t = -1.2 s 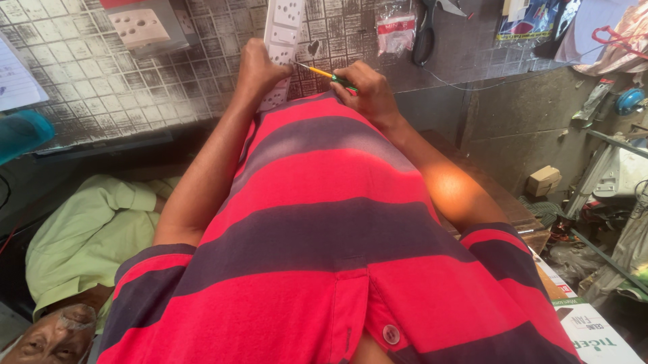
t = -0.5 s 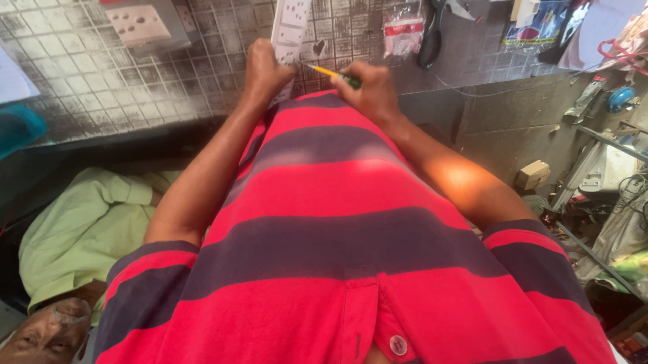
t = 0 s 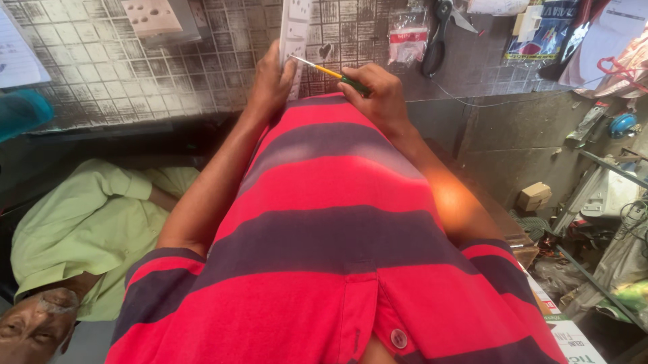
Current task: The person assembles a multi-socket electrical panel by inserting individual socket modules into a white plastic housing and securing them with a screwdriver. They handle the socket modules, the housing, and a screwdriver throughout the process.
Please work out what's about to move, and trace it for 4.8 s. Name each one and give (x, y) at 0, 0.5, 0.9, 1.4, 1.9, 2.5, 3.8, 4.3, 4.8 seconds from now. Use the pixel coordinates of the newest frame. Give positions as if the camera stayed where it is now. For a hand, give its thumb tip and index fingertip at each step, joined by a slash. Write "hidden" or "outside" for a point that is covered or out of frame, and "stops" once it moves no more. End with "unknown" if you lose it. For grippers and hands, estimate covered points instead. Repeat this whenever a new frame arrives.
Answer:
left hand: (295, 55)/(292, 38) (293, 61)/(287, 41) (291, 59)/(285, 44) (291, 59)/(288, 53) (290, 60)/(283, 59) stops
right hand: (342, 87)/(346, 70) (338, 86)/(343, 70) (339, 85)/(341, 70) (341, 82)/(341, 69) (339, 73)/(348, 76) (344, 74)/(351, 83) (345, 73)/(351, 79) (339, 81)/(349, 70) (344, 69)/(350, 80)

